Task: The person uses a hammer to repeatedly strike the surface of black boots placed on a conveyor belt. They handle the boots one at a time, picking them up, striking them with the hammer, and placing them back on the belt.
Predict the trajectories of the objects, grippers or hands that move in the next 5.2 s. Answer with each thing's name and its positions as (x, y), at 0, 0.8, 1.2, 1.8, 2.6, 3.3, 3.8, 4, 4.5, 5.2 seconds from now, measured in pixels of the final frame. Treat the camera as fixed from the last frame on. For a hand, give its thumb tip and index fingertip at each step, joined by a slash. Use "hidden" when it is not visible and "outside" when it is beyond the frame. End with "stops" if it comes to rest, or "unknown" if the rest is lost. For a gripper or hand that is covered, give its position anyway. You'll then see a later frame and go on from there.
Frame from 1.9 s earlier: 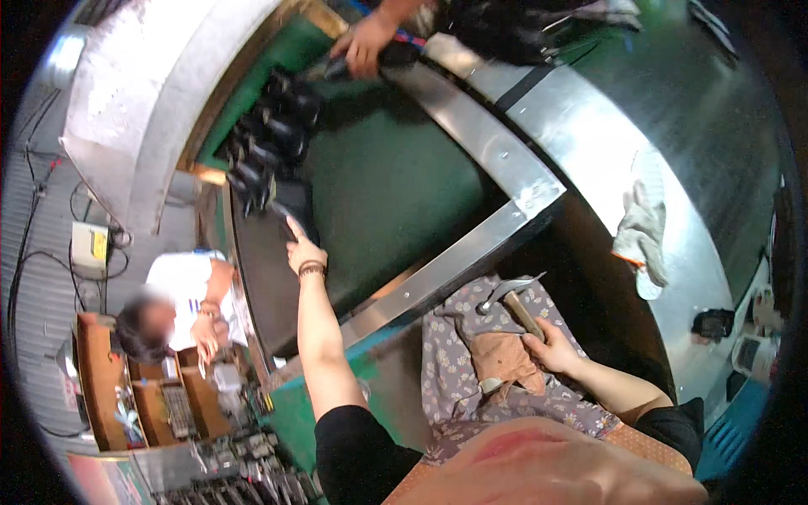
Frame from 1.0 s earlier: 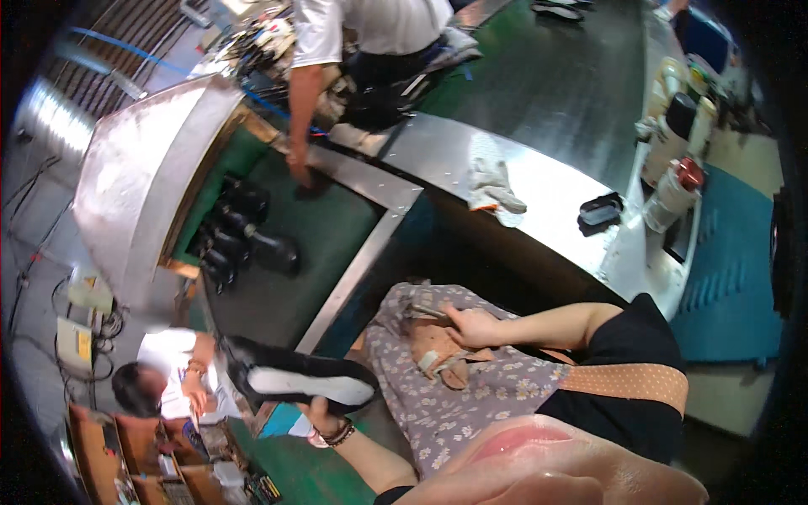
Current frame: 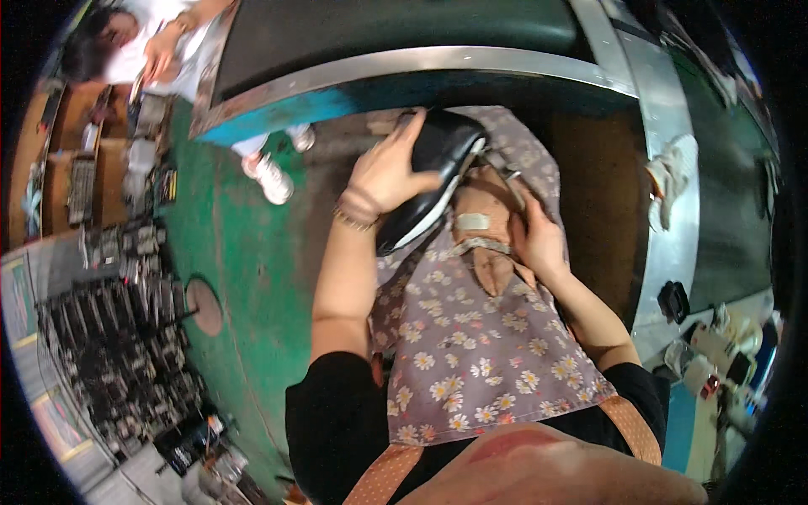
metal hammer with wooden handle: (508, 183) (506, 185) (534, 196) (525, 191) (488, 188) (491, 179) (499, 179) (496, 178) (491, 179) (533, 172)
black ankle boot with white underside: (432, 174) (454, 150) (454, 150) (454, 150) (454, 150) (454, 150) (454, 150) (454, 150) (454, 150) (458, 158)
left hand: (436, 183)/(416, 113) (513, 97)/(511, 68) (521, 93)/(531, 72) (514, 93)/(522, 69) (482, 102)/(484, 102) (449, 102)/(440, 106) (461, 100)/(439, 92) (461, 99)/(446, 87) (457, 103)/(445, 94) (471, 113)/(466, 99)
right hand: (517, 216)/(522, 186) (538, 222)/(530, 187) (551, 228)/(551, 195) (543, 223)/(547, 191) (508, 218)/(518, 193) (508, 213)/(516, 184) (514, 213)/(520, 183) (514, 213)/(521, 184) (513, 212)/(518, 182) (530, 205)/(531, 196)

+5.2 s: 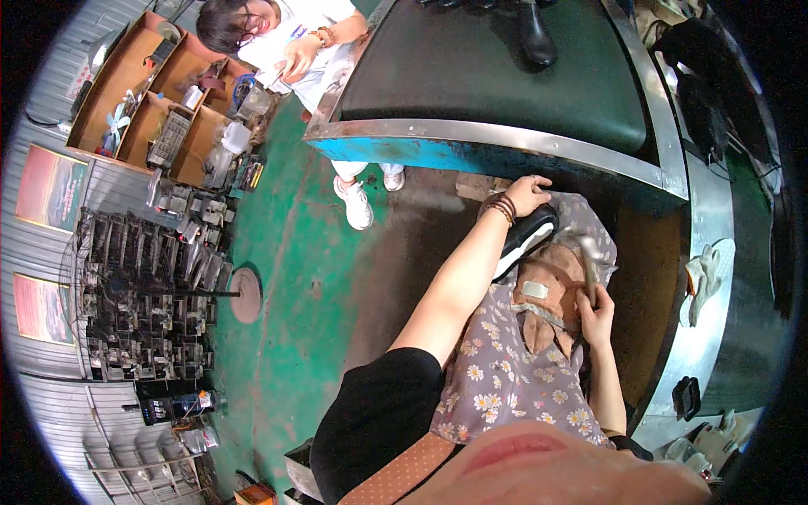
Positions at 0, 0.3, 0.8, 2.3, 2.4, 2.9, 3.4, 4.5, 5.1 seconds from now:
metal hammer with wooden handle: (588, 261) (615, 255) (632, 252) (538, 266) (560, 254) (527, 283) (551, 258) (592, 242) (610, 242)
black ankle boot with white underside: (528, 235) (529, 240) (512, 238) (518, 233) (519, 231) (518, 239) (518, 230) (517, 234) (543, 251)
left hand: (548, 198)/(547, 184) (551, 204)/(554, 187) (495, 254)/(477, 225) (504, 282)/(490, 235) (499, 284)/(487, 234) (499, 288)/(488, 233) (499, 293)/(488, 234) (498, 289)/(490, 229) (507, 271)/(510, 233)
right hand: (579, 290)/(581, 283) (595, 283)/(593, 282) (607, 268)/(603, 281) (556, 302)/(543, 271) (560, 299)/(558, 269) (545, 318)/(536, 286) (551, 295)/(548, 270) (575, 282)/(577, 260) (598, 285)/(613, 259)

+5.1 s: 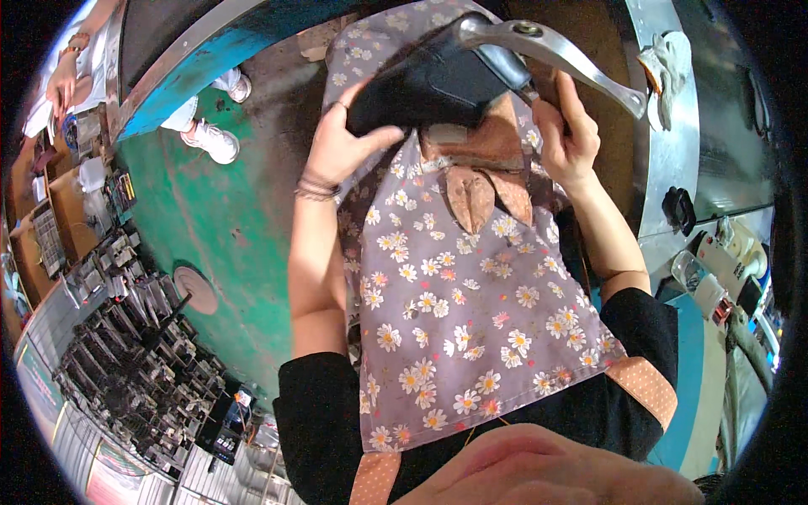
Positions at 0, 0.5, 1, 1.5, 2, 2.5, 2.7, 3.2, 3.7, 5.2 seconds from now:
metal hammer with wooden handle: (535, 45) (431, 58) (403, 53) (381, 94) (430, 27) (462, 48) outside (497, 20) (528, 5) (477, 73)
black ankle boot with white underside: (432, 86) (421, 83) (400, 98) (403, 82) (395, 96) (395, 86) (404, 78) (417, 72) (414, 57) hidden
left hand: (393, 130)/(373, 80) (393, 125)/(374, 76) (399, 124)/(375, 77) (402, 128)/(380, 82) (398, 128)/(377, 77) (384, 124)/(363, 76) (378, 124)/(357, 77) (371, 125)/(352, 82) (362, 131)/(347, 91) unknown
right hand: (537, 109)/(549, 70) (490, 90)/(455, 46) (458, 91)/(405, 54) (456, 120)/(402, 98) (478, 62)/(447, 21) (503, 83)/(479, 45) (522, 59)/(509, 14) (522, 60)/(511, 22) (545, 51)/(540, 11) (498, 116)/(502, 71)

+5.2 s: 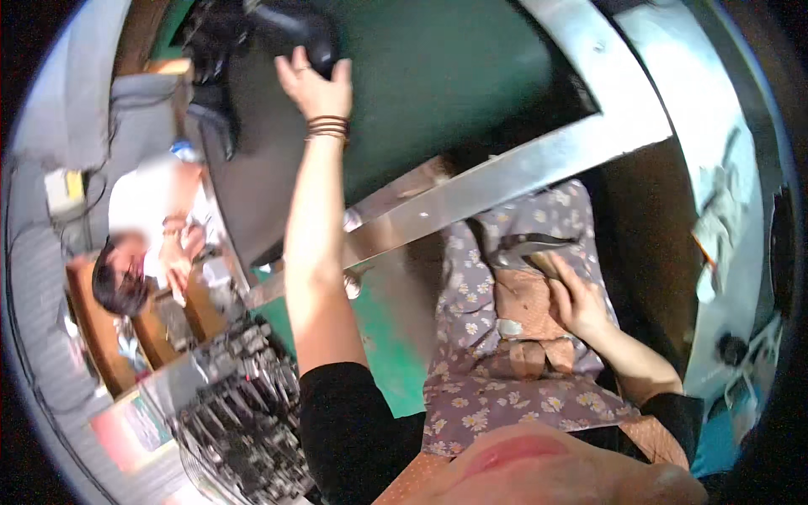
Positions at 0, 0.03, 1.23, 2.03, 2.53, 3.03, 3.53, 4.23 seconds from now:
metal hammer with wooden handle: (538, 256) (538, 255) (531, 211) (549, 203) (540, 218) (551, 208) (532, 250) (561, 259)
black ankle boot with white underside: (303, 32) (294, 27) (441, 270) (455, 256) (458, 275) (468, 255) (468, 252) (476, 251)
left hand: (354, 64)/(301, 51) (347, 60)/(304, 46) (448, 309)/(435, 245) (474, 292)/(430, 238) (376, 277)/(339, 256) (484, 295)/(445, 257) (485, 294)/(449, 254) (490, 285)/(456, 247)
right hand: (556, 287)/(555, 253) (551, 286)/(550, 252) (545, 240)/(543, 212) (560, 232)/(562, 202) (555, 243)/(553, 216) (568, 252)/(568, 210) (551, 287)/(531, 274) (552, 290)/(533, 283)

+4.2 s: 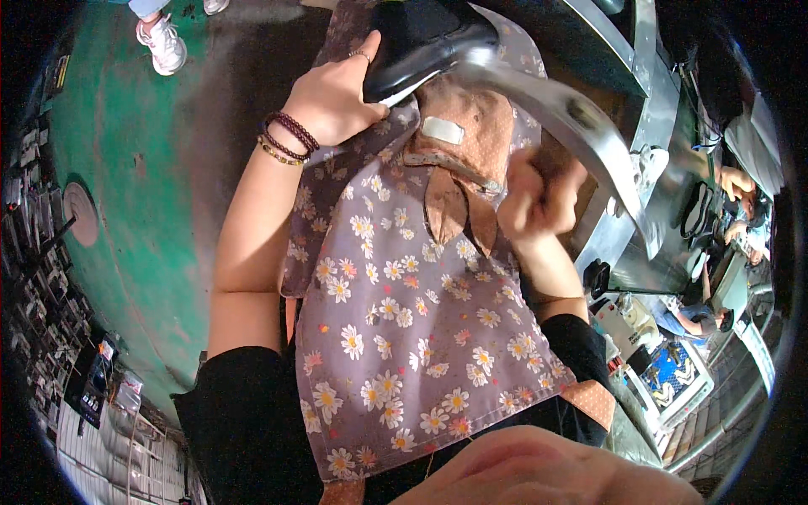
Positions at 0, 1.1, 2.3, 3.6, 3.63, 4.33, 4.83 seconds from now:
metal hammer with wooden handle: (571, 121) (545, 130) (474, 88) (469, 46) (468, 47) (492, 74) (477, 105)
black ankle boot with white underside: (423, 44) (416, 53) (399, 60) (400, 36) (400, 34) (414, 39) (414, 34)
left hand: (381, 107)/(372, 34) (372, 115)/(383, 43) (344, 124)/(362, 53) (366, 115)/(348, 36) (375, 110)/(344, 34) (390, 113)/(358, 38) (386, 110)/(356, 36)
right hand: (508, 151)/(508, 122) (491, 158)/(488, 128) (491, 140)/(497, 100) (480, 93)/(485, 42) (478, 93)/(484, 42) (487, 128)/(503, 85) (488, 155)/(497, 111)

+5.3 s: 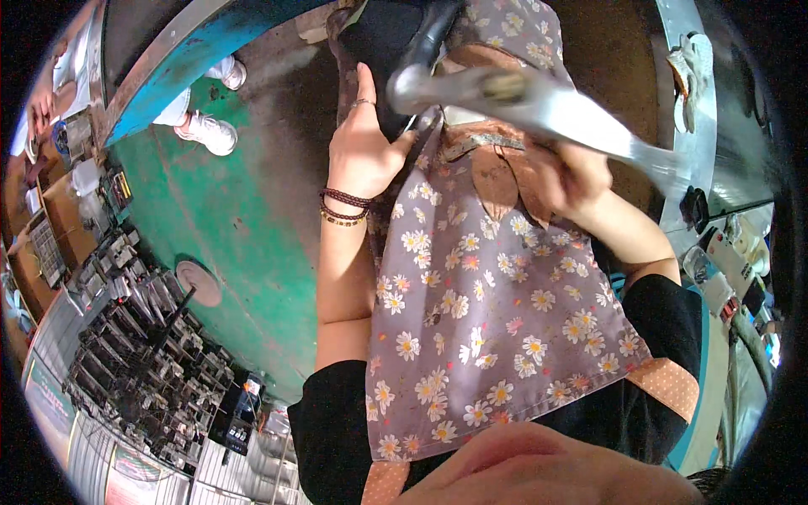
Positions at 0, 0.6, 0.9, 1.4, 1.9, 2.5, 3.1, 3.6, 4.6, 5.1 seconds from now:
metal hammer with wooden handle: (518, 101) (480, 124) (471, 71) (504, 96) (511, 51) (408, 58) (435, 63) (450, 47) (461, 9) (450, 40)
black ankle boot with white underside: (394, 53) (397, 53) (391, 53) (385, 73) (436, 32) (444, 42) (435, 31) (430, 57) (427, 54) (440, 37)
left hand: (408, 133)/(356, 65) (405, 133)/(351, 69) (400, 131)/(351, 66) (392, 144)/(348, 75) (411, 110)/(372, 52) (407, 125)/(361, 79) (406, 118)/(365, 77) (398, 115)/(363, 71) (396, 112)/(359, 68) (408, 119)/(367, 74)
right hand: (521, 147)/(514, 111) (506, 152)/(484, 122) (506, 117)/(491, 78) (522, 130)/(521, 104) (533, 99)/(528, 58) (482, 101)/(421, 61) (479, 107)/(434, 66) (492, 94)/(462, 54) (511, 54)/(478, 15) (513, 86)/(485, 37)

